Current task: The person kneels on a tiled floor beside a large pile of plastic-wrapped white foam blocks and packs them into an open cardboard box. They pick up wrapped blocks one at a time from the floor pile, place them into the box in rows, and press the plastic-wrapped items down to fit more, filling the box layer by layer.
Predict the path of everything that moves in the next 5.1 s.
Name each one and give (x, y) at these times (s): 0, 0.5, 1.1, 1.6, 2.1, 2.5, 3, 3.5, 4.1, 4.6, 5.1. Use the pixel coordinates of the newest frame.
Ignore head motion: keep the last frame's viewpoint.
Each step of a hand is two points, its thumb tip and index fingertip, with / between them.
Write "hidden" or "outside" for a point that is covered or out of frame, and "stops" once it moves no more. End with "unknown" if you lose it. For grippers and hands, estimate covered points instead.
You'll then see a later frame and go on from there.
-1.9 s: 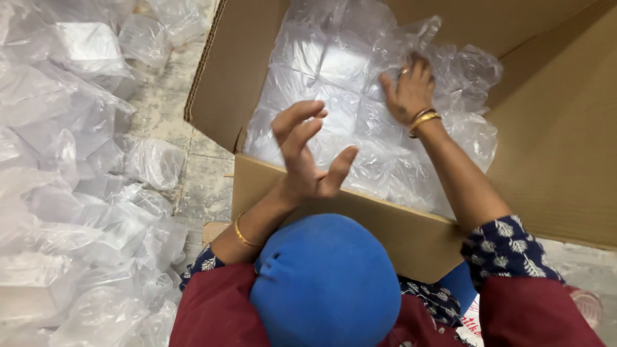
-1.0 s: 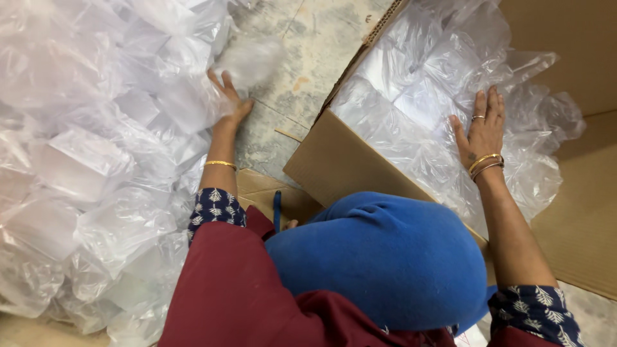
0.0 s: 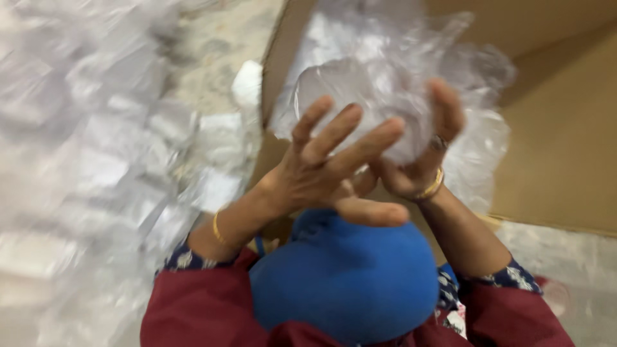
plastic-wrapped white foam block: (364, 106) (460, 90) (463, 90) (462, 89) stops
plastic-wrapped white foam block: (249, 87) hidden hidden (327, 125) (452, 36) (418, 44) (431, 28) stops
plastic-wrapped white foam block: hidden hidden hidden hidden hidden hidden (210, 116) (210, 116) (210, 116) (219, 119) (341, 141)
left hand: (370, 183)/(352, 171) (239, 85)/(214, 60) (259, 86)/(244, 65) (280, 123)/(239, 89) (233, 91)/(205, 69) (263, 136)/(257, 114) (254, 157)/(254, 134) (253, 151)/(253, 128) (255, 156)/(252, 128) (252, 158)/(214, 121) (320, 177)/(293, 104)
right hand: (377, 153)/(447, 91) (461, 62)/(469, 58) (428, 92)/(450, 69) (402, 172)/(471, 84) (472, 19)/(457, 33) (403, 45)/(425, 23) (389, 103)/(410, 67) (377, 111)/(392, 76) (382, 114)/(393, 80) (383, 120)/(389, 90) (353, 180)/(362, 79)

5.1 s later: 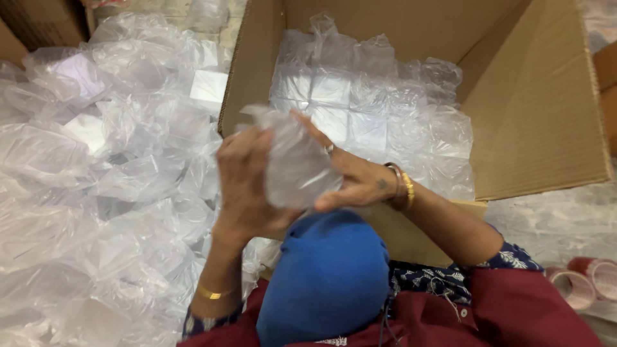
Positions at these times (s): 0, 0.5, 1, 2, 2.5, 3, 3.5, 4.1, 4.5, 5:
plastic-wrapped white foam block: (295, 162) (391, 98) (415, 67) stops
plastic-wrapped white foam block: hidden hidden hidden (212, 151) (217, 144) (178, 164) (467, 76) (449, 102) stops
plastic-wrapped white foam block: hidden hidden hidden hidden hidden hidden hidden (173, 160) (121, 212) (335, 107)
left hand: (301, 198)/(253, 145) (366, 162)/(356, 101) (360, 163)/(360, 114) (247, 159)/(219, 127) (239, 151)/(238, 119) (245, 166)/(189, 148) (213, 162)/(169, 153) (195, 172)/(151, 162) (161, 215)/(103, 232) (332, 141)/(298, 113)
right hand: (320, 191)/(306, 114) (392, 103)/(408, 79) (422, 54)/(431, 50) (427, 84)/(445, 62) (420, 95)/(426, 74) (374, 120)/(375, 78) (481, 64)/(487, 47) (427, 84)/(443, 87) (435, 73)/(452, 80) (390, 120)/(395, 72)

